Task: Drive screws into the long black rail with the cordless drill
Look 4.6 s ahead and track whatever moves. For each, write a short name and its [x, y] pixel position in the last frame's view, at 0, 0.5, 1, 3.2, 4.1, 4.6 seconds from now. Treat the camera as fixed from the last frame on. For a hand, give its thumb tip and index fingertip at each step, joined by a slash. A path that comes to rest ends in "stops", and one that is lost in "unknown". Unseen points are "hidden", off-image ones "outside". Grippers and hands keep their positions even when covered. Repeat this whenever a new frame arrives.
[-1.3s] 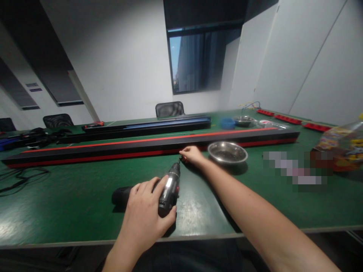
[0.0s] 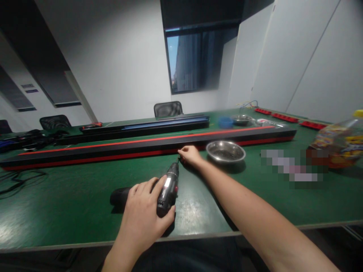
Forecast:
left hand: [169, 203]/[169, 177] [169, 203]/[168, 177] [171, 192]/[166, 171] [172, 201]/[172, 175] [172, 205]/[173, 178] [171, 205]/[172, 178]
right hand: [178, 152]/[178, 154] [178, 152]/[178, 155] [179, 151]/[179, 154] [214, 143]/[215, 144] [183, 152]/[182, 154] [184, 153]/[183, 157]

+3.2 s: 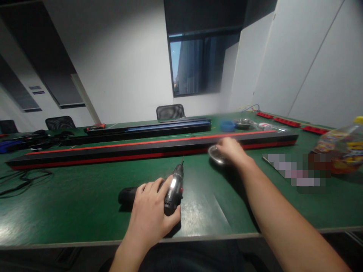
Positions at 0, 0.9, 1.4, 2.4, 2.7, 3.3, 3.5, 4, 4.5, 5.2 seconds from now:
black and silver cordless drill: [172, 194] [173, 197] [172, 197] [172, 197] [172, 190] [172, 184] stops
left hand: [175, 203]/[175, 177] [174, 207]/[176, 180] [174, 207]/[175, 180] [175, 206]/[175, 180] [176, 198]/[172, 175] [176, 190]/[170, 171] stops
right hand: [217, 147]/[217, 148] [185, 154]/[184, 157] [186, 156]/[185, 159] [186, 156]/[185, 158] [186, 156]/[187, 158] [217, 151]/[221, 150] [218, 155]/[220, 153] [216, 156]/[219, 155] [215, 158]/[219, 158] [218, 144]/[221, 145]

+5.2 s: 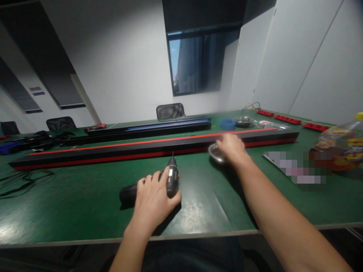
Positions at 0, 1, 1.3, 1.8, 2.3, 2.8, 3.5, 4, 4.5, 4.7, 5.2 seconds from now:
black and silver cordless drill: [171, 183] [172, 191] [172, 193] stops
left hand: [176, 189]/[171, 169] [176, 199]/[174, 173] [175, 202]/[176, 176] stops
right hand: [218, 142]/[221, 143] [185, 154]/[184, 154] [185, 153]/[186, 154] [185, 154]/[184, 155] [184, 154]/[184, 155] [184, 154]/[183, 156] [185, 146]/[181, 153] stops

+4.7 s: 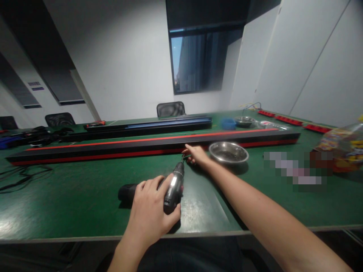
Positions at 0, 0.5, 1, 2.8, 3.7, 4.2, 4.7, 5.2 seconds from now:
black and silver cordless drill: [172, 193] [173, 193] [172, 193] [170, 181] [171, 192] stops
left hand: [175, 202]/[175, 176] [175, 201]/[175, 175] [175, 201]/[176, 175] [174, 186]/[169, 167] [174, 200]/[173, 176] stops
right hand: [185, 145]/[182, 154] [185, 144]/[183, 153] [184, 146]/[182, 154] [215, 156]/[220, 154] [216, 151]/[224, 149] [197, 142]/[197, 145] [187, 151]/[186, 152] [185, 152]/[185, 154]

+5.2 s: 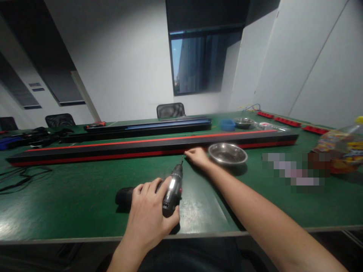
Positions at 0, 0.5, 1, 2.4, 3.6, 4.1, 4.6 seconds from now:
black and silver cordless drill: [171, 195] [171, 195] [171, 195] [171, 195] [169, 180] [169, 180] [172, 192]
left hand: [173, 202]/[174, 178] [173, 204]/[174, 179] [173, 204]/[174, 179] [174, 204]/[173, 179] [173, 186]/[169, 168] [172, 187]/[169, 168] [174, 202]/[175, 176]

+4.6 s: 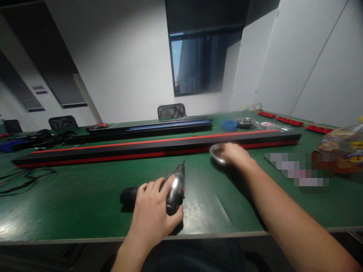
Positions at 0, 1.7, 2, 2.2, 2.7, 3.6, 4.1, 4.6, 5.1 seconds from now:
black and silver cordless drill: [174, 193] [174, 194] [174, 194] [174, 194] [173, 187] [173, 181] [173, 181] [173, 182] [175, 191]
left hand: [177, 203]/[177, 177] [177, 204]/[176, 179] [177, 203]/[176, 179] [177, 203]/[176, 179] [178, 194]/[173, 173] [177, 187]/[171, 170] [177, 187]/[173, 168] [177, 188]/[173, 169] [177, 200]/[177, 176]
right hand: [220, 154]/[223, 153] [186, 154]/[184, 159] [184, 151]/[182, 156] [184, 151]/[182, 157] [188, 150]/[188, 156] [215, 152]/[219, 154] [217, 156]/[220, 157] [216, 155]/[221, 154] [209, 142]/[211, 143]

